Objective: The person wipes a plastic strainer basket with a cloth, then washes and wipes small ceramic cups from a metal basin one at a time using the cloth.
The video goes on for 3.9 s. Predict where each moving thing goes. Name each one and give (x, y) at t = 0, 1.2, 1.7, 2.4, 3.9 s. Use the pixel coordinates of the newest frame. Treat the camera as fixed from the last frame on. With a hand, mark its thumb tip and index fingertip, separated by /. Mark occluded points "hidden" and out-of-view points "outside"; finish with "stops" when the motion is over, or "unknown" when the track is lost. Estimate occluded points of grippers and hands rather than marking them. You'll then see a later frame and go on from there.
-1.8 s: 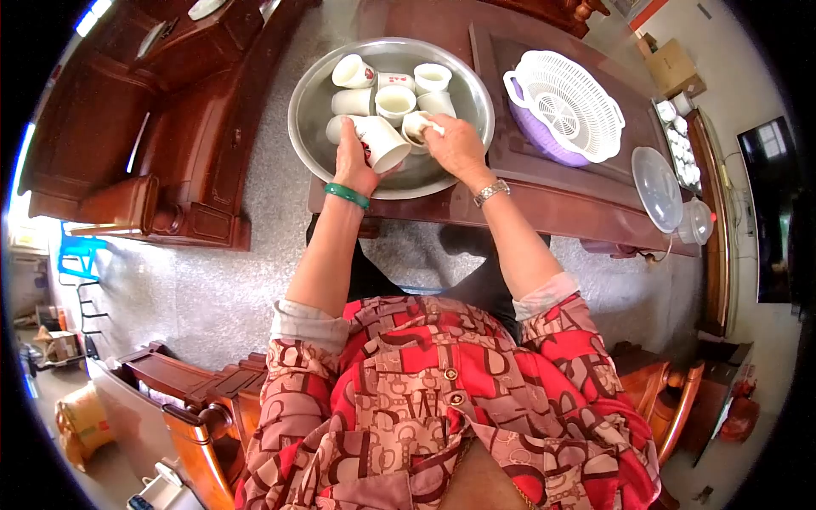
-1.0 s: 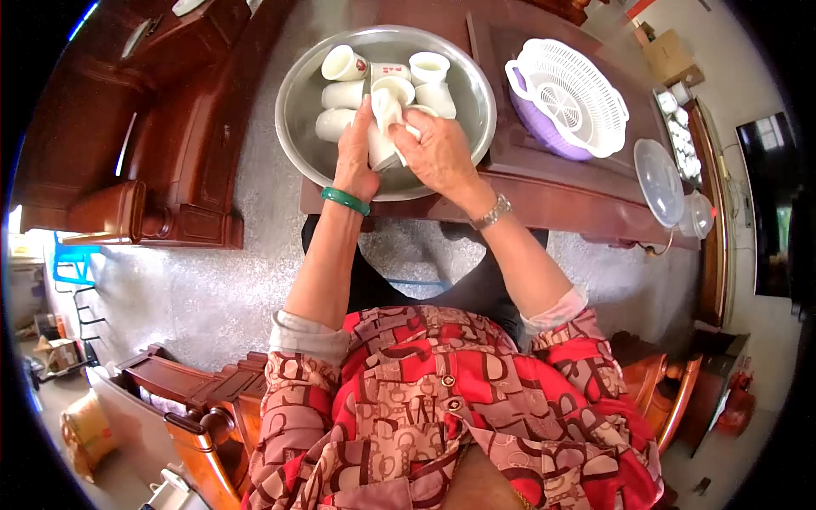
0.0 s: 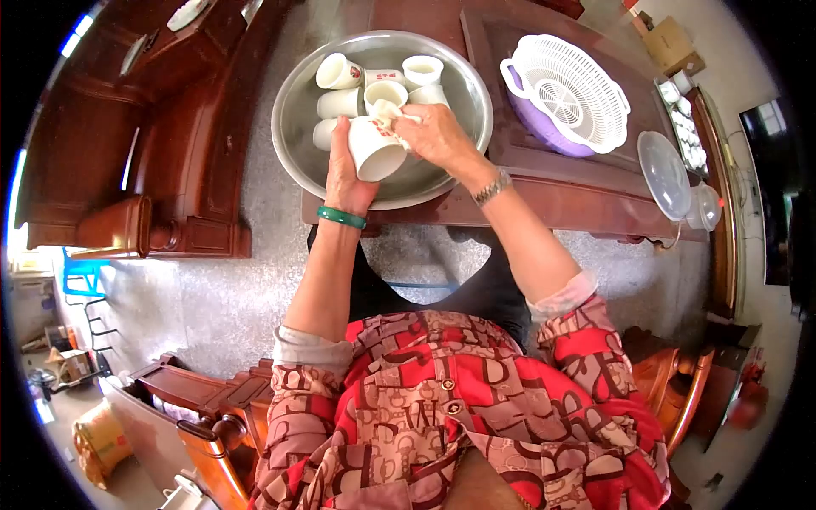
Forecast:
white ceramic cup with red print: (375, 149) (368, 152) (371, 144) (385, 164) (350, 84)
small white cloth: (389, 116) (403, 112) (419, 121) (431, 124) (434, 121)
left hand: (341, 118)/(371, 110) (332, 122)/(352, 117) (337, 118)/(353, 116) (393, 140)/(385, 142) (353, 51)/(343, 48)
right hand: (395, 125)/(400, 131) (402, 104)/(389, 106) (428, 120)/(429, 115) (433, 132)/(434, 125) (434, 135)/(437, 134)

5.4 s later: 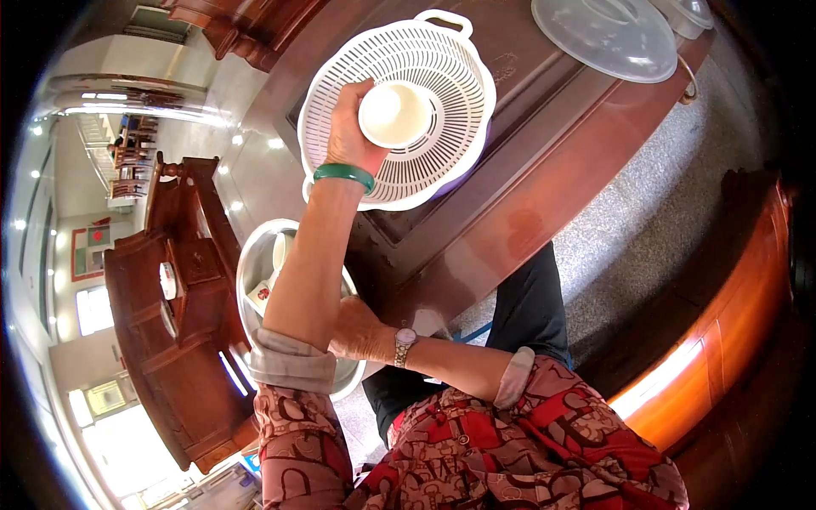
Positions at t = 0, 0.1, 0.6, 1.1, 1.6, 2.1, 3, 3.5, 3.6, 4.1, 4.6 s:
white ceramic cup with red print: (393, 115) (395, 111) (417, 104) (408, 114) stops
white ceramic cup with red print: (317, 316) (317, 316) (317, 316) (317, 316) (317, 316) (326, 319) (329, 320) (333, 321) (334, 315) (345, 314) (356, 280)
small white cloth: hidden hidden hidden (307, 317) (307, 315) (309, 319) (322, 335) (335, 335) (332, 333) (338, 331) (342, 306)
left hand: (358, 80)/(387, 78) (362, 79)/(386, 81) (434, 112)/(409, 77) (264, 198)/(254, 187) (332, 336)/(318, 329) (316, 323)/(323, 326) (320, 320)/(319, 307) (332, 323)/(324, 307) (332, 320)/(328, 306) (326, 312)/(327, 299) (335, 286)/(331, 272)
right hand: (322, 333)/(328, 330) (323, 333)/(329, 329) (318, 333)/(325, 328) (312, 323)/(315, 316) (308, 319)/(309, 306) (312, 322)/(313, 309) (337, 334)/(336, 334) (339, 334)/(337, 321) (338, 334)/(339, 323) (337, 333)/(331, 321) (323, 307)/(335, 305)

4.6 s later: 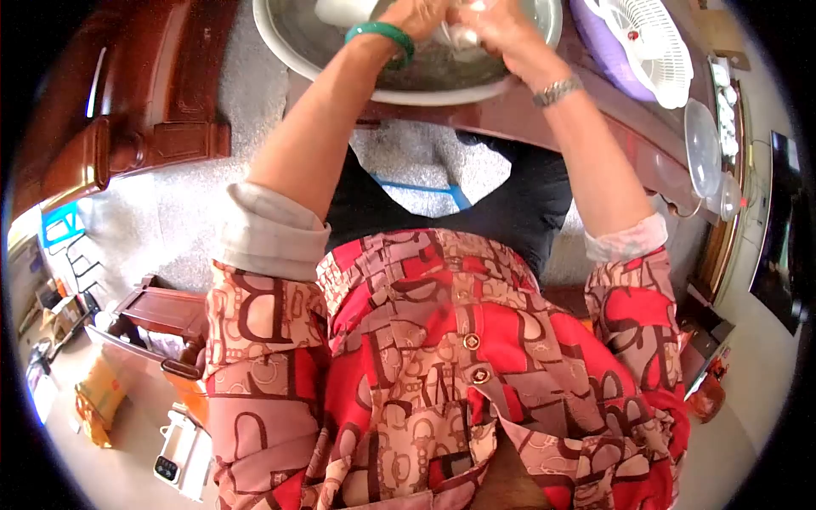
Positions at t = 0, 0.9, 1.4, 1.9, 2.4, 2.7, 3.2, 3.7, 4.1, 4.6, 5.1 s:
white ceramic cup with red print: (460, 28) (460, 25) (446, 24) (456, 12) (456, 15) (460, 16) (467, 10) (460, 10) (453, 14) (453, 14) (459, 12)
small white cloth: (469, 25) (485, 31) hidden hidden hidden hidden hidden hidden hidden hidden (474, 42)
left hand: (433, 9)/outside (448, 7)/(440, 10) (441, 5)/outside outside outside outside outside outside outside/(447, 11) outside/(442, 12) outside/(443, 5)
right hand: (452, 4)/(453, 18) outside/(465, 16) (448, 24)/(450, 26) (455, 21)/(449, 18) (458, 21)/(452, 23) (462, 8)/(455, 13) (468, 7)/(460, 8) (462, 13)/(456, 13) (455, 21)/(453, 24) stops

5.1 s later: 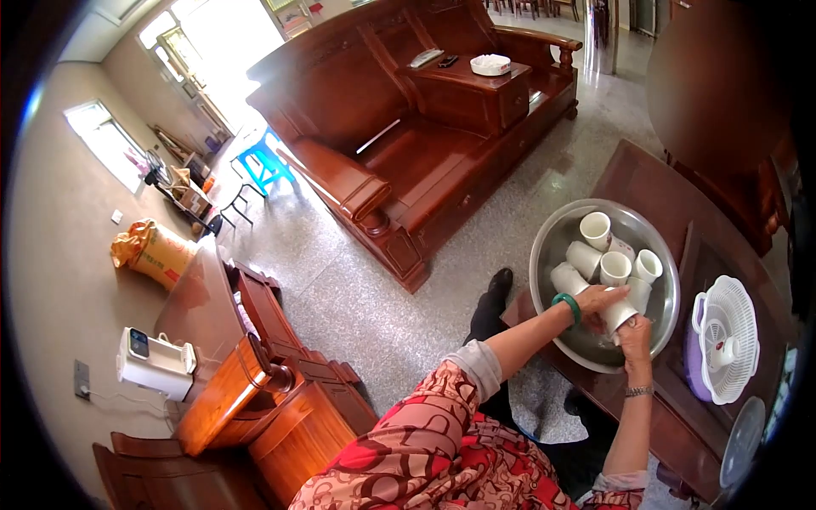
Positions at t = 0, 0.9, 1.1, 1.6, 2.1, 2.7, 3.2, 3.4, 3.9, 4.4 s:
white ceramic cup with red print: (620, 316) (617, 314) (625, 306) (605, 279) (601, 275) (598, 279) (626, 263) (631, 238) (660, 280) (682, 333)
small white cloth: (617, 338) (624, 333) (626, 332) (637, 297) (630, 305) (628, 307) (623, 308) (621, 310) stops
left hand: (624, 298)/(614, 305) (627, 290)/(622, 298) (628, 297)/(636, 286) (597, 252)/(612, 264) (590, 243)/(622, 276) (595, 243)/(625, 274) (640, 268)/(633, 243) (644, 238)/(633, 223) (655, 261)/(686, 278) (655, 285)/(709, 319)
right hand: (616, 319)/(614, 318) (616, 317)/(615, 319) (626, 317)/(621, 317) (631, 310)/(631, 304) (628, 312)/(625, 312) (625, 312)/(627, 309) (622, 315)/(624, 311) (622, 319)/(625, 312) (619, 326)/(626, 323) (620, 321)/(627, 314)

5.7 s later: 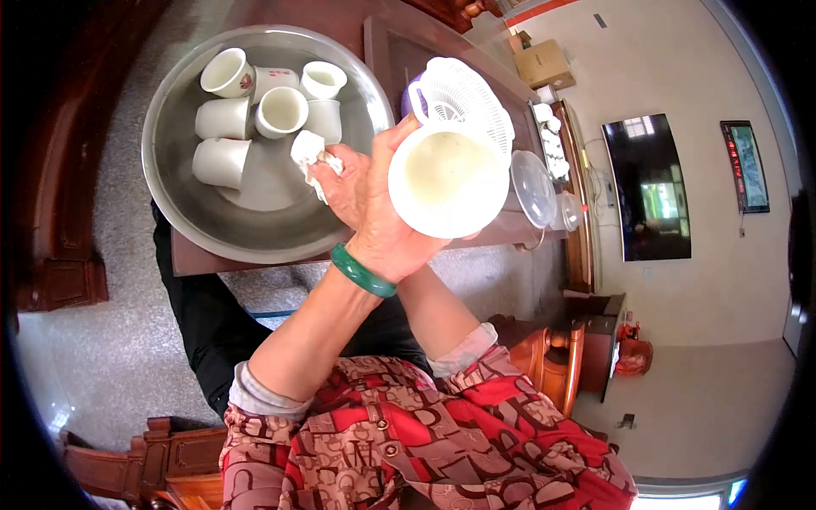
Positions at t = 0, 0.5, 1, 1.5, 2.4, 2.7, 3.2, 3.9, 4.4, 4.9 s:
white ceramic cup with red print: (447, 180) (432, 160) (389, 173) (391, 181) (364, 165) (362, 167) (366, 171) (348, 162) (345, 160) (301, 162)
left hand: (394, 123)/(454, 125) (362, 127)/(420, 121) (350, 127)/(410, 122) (351, 130)/(408, 129) (304, 117)/(360, 100) (307, 117)/(360, 102) (306, 119)/(366, 104) (301, 129)/(354, 111) (304, 135)/(354, 116) (255, 142)/(307, 118)
right hand: (313, 169)/(316, 156) (316, 166)/(323, 147) (327, 168)/(336, 146) (326, 181)/(335, 154) (314, 182)/(331, 147) (314, 182)/(334, 145) (310, 180)/(339, 141) (309, 188)/(324, 144) (316, 182)/(331, 162) (319, 168)/(321, 164)

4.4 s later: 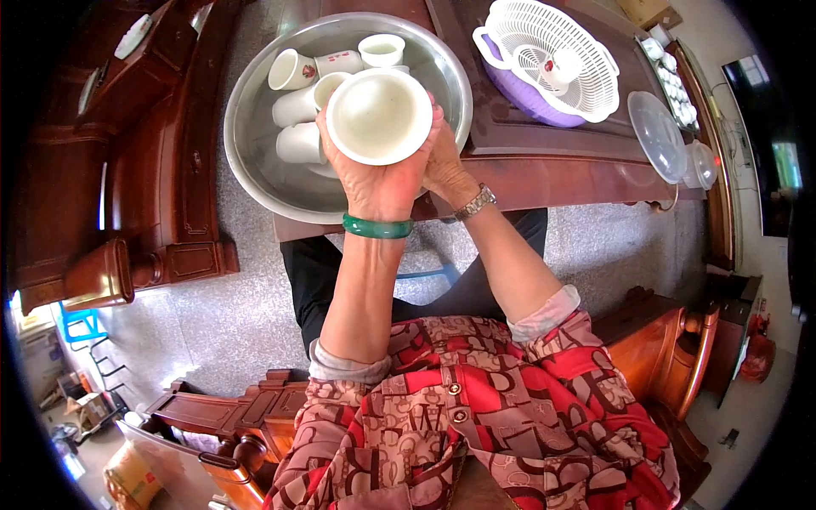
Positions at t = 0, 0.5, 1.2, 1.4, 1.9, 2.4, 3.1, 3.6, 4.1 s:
white ceramic cup with red print: (379, 116) (351, 127) (356, 133) (354, 133) (343, 133) (337, 134) (362, 126) (362, 117) (370, 102)
small white cloth: hidden hidden hidden hidden (390, 118) (383, 112) (374, 135) (381, 133) (398, 130)
left hand: (328, 105)/(376, 74) (302, 121)/(345, 89) (296, 121)/(345, 90) (297, 122)/(346, 90) (292, 123)/(331, 95) (292, 124)/(319, 108) (331, 96)/(349, 94) (328, 94)/(345, 86) (326, 88)/(356, 78)
right hand: (380, 142)/(392, 122) (383, 129)/(387, 125) (385, 135)/(386, 121) (386, 132)/(385, 120) (381, 127)/(386, 120) (391, 125)/(385, 100) (359, 133)/(362, 136) (363, 107)/(359, 122) (375, 108)/(375, 118)

